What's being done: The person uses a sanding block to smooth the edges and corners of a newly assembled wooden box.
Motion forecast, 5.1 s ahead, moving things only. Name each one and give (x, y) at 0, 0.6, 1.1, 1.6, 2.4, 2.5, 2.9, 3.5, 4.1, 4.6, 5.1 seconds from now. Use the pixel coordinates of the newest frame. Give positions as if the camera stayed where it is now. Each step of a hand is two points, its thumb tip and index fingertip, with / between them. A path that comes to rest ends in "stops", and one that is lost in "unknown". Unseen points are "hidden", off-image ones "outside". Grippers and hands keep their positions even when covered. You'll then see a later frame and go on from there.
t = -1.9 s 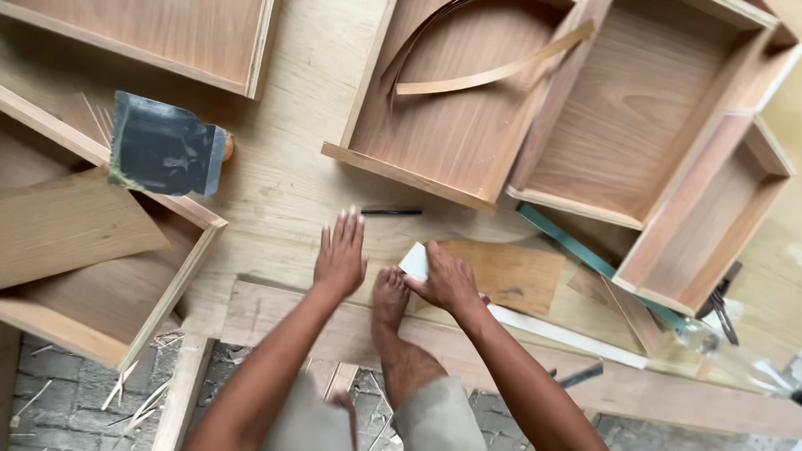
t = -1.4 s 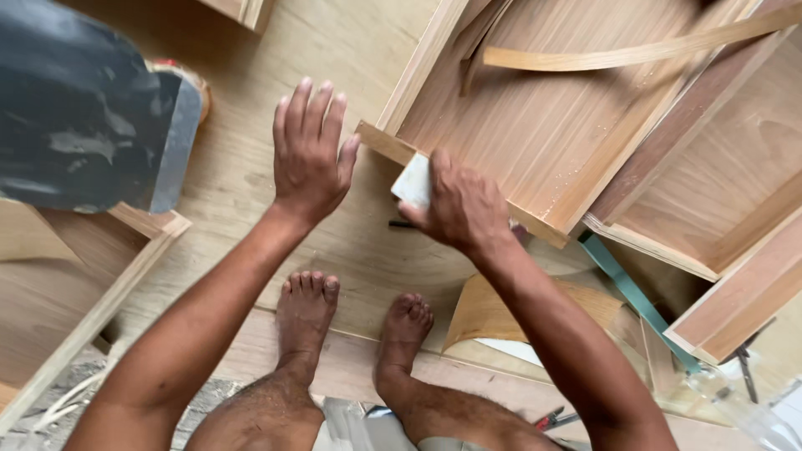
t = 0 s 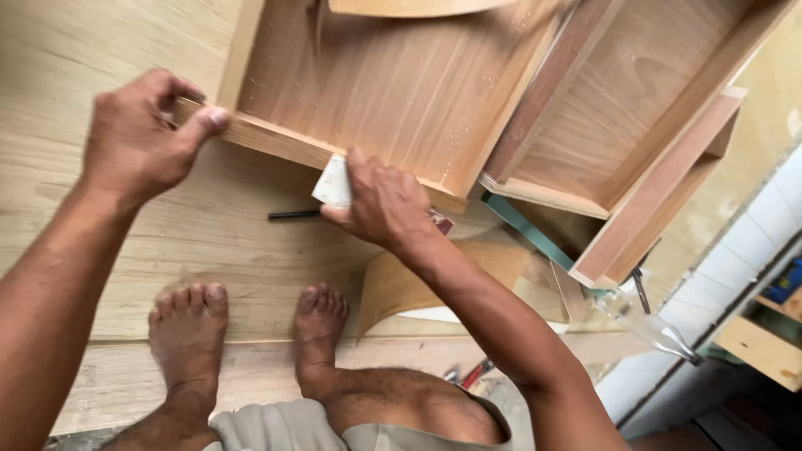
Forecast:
white and maroon sanding block: (338, 185) (479, 235) (387, 204) (256, 165) (201, 146) (225, 158) (291, 177) (456, 219) (420, 207) (489, 273) (486, 295)
wooden drawer box: (382, 69) (378, 87) (400, 58) (396, 32) (398, 7) (398, 5) (390, 6) (374, 75) (371, 75) (401, 3) outside
left hand: (228, 112)/(202, 100) (216, 111)/(194, 103) (208, 114)/(191, 109) (168, 108)/(185, 107) (156, 117)/(181, 113) (157, 118)/(178, 111) (193, 124)/(174, 101) (185, 107)/(162, 96) (283, 171)/(297, 129) (264, 108)/(271, 97) (316, 29)/(225, 32)
right hand: (318, 209)/(360, 172) (462, 246)/(496, 232) (366, 224)/(408, 200) (245, 191)/(290, 157) (187, 167)/(243, 135) (216, 183)/(271, 148) (280, 196)/(323, 169) (442, 234)/(475, 220) (393, 224)/(433, 200) (470, 266)/(502, 270) (495, 8)/outside

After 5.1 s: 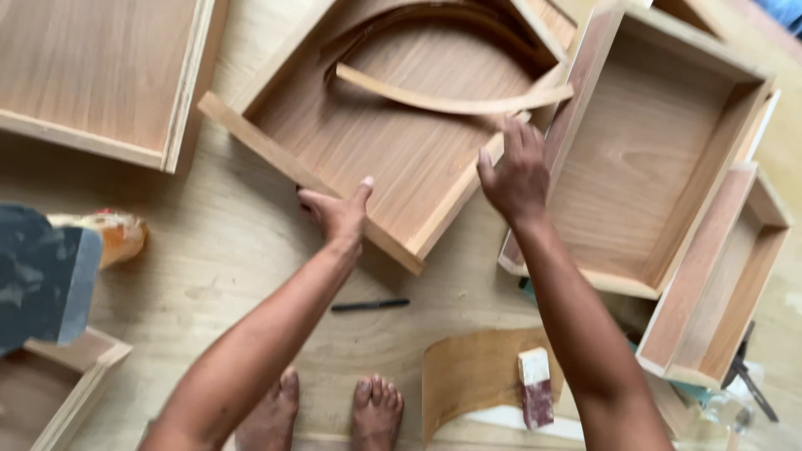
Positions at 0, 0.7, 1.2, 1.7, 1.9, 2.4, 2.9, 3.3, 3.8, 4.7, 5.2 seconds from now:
wooden drawer box: (395, 113) (331, 92) (374, 187) (354, 134) (347, 104) (408, 135) (403, 250) stops
single veneer edge strip: (451, 105) (451, 105) (451, 105) (451, 105) (451, 105) (451, 105) (377, 144) (326, 96) (394, 335) (386, 285) (383, 286)
bunch of curved veneer strips: (432, 13) (432, 13) (432, 13) (432, 13) (432, 13) (432, 13) (432, 13) (405, 182) (368, 218) hidden hidden
left hand: (370, 180)/(314, 191) (247, 146)/(186, 106) (235, 90)/(255, 72) unknown
right hand: (485, 150)/(500, 123) (509, 108)/(507, 105) (467, 321)/(487, 312) (421, 264)/(442, 241) (417, 248)/(449, 224) (346, 265)/(367, 248) (431, 238)/(412, 207) (424, 176)/(409, 156) (466, 332)/(464, 337) (458, 303)/(457, 305) (456, 303)/(455, 306)

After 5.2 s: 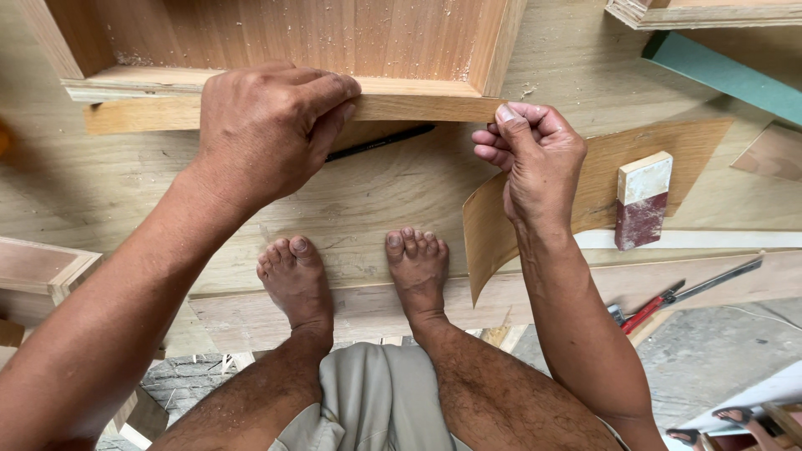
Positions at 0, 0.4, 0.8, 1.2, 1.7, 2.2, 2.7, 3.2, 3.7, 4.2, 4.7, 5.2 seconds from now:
right hand: (504, 107)/(504, 112) (501, 105)/(503, 109) (503, 106)/(506, 108) (502, 105)/(506, 108) (501, 101)/(507, 109) (496, 97)/(505, 110) (494, 99)/(501, 108) (493, 97)/(502, 106) (492, 99)/(506, 102) (496, 96)/(495, 102) (480, 111)/(502, 91) (487, 101)/(499, 112)

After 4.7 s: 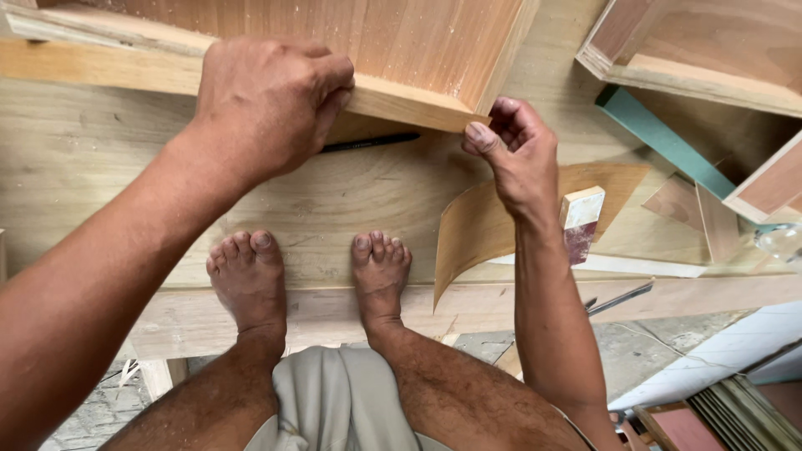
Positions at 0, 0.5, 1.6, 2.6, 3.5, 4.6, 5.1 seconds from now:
single veneer edge strip: (357, 100) (362, 100) (376, 104) (290, 92) (139, 53) (107, 61) (257, 102)
left hand: (345, 88)/(331, 92) (349, 92)/(336, 96) (350, 89)/(342, 96) (151, 71)/(139, 58) (58, 39)/outside (52, 33)/outside (39, 38)/outside
right hand: (469, 127)/(489, 112) (477, 118)/(485, 130) (479, 123)/(493, 130) (479, 105)/(509, 95) (173, 72)/(153, 50) (131, 86)/(108, 52) (118, 80)/(68, 48)

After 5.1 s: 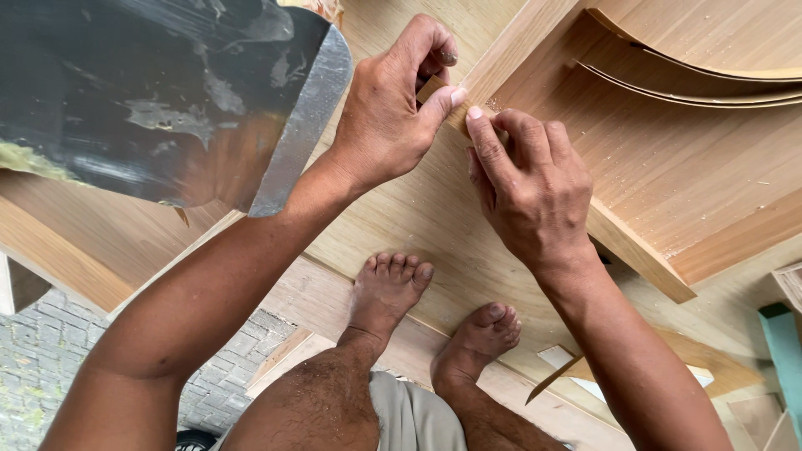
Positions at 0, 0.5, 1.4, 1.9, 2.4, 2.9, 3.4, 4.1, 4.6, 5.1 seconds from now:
white and maroon sanding block: (693, 390) (693, 390) (693, 390) (693, 390) (693, 390) (693, 390) (693, 390) (736, 409) (656, 297) (596, 243)
wooden drawer box: (670, 125) (670, 125) (670, 125) (670, 125) (670, 125) (670, 125) (670, 125) (670, 125) (731, 147) (739, 132)
single veneer edge strip: (599, 225) (585, 232) (574, 234) (467, 121) (622, 236) (611, 235) (642, 273) (586, 228) stops
left hand: (454, 93)/(446, 66) (456, 100)/(441, 106) (473, 92)/(410, 95) (451, 98)/(447, 89) (479, 96)/(464, 79) (551, 214)/(601, 174) (592, 258)/(623, 217) (483, 208)/(479, 153) (490, 158)/(455, 101) (471, 146)/(453, 92)
right hand: (476, 139)/(473, 111) (493, 128)/(475, 103) (467, 140)/(470, 113) (493, 122)/(490, 111) (485, 117)/(508, 124) (637, 258)/(688, 252) (728, 352)/(758, 316) (667, 377)/(728, 395) (619, 292)/(689, 273) (560, 228)/(620, 195)

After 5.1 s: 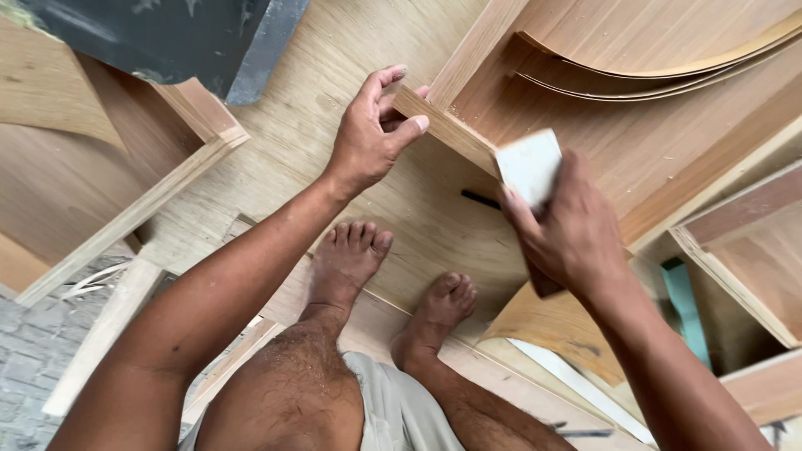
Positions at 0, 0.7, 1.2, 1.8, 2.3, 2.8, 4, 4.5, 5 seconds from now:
white and maroon sanding block: (534, 188) (469, 141) (460, 171) (542, 253) (590, 348) (579, 263) (563, 245) (610, 271) (655, 315)
wooden drawer box: (633, 106) (616, 87) (632, 57) (612, 109) (638, 175) (638, 175) (622, 137) (622, 151) (593, 146)
left hand: (427, 122)/(409, 75) (424, 119)/(408, 80) (420, 120)/(401, 79) (438, 103)/(415, 71) (475, 194)/(506, 168) (427, 169)/(447, 133) (439, 121)/(408, 64) (427, 112)/(406, 58) (414, 113)/(392, 93)
right hand: (505, 193)/(551, 167) (432, 135)/(486, 146) (427, 150)/(481, 156) (523, 254)/(557, 236) (625, 352)/(600, 289) (553, 276)/(607, 254) (537, 259)/(590, 239) (581, 283)/(628, 268) (625, 312)/(683, 317)

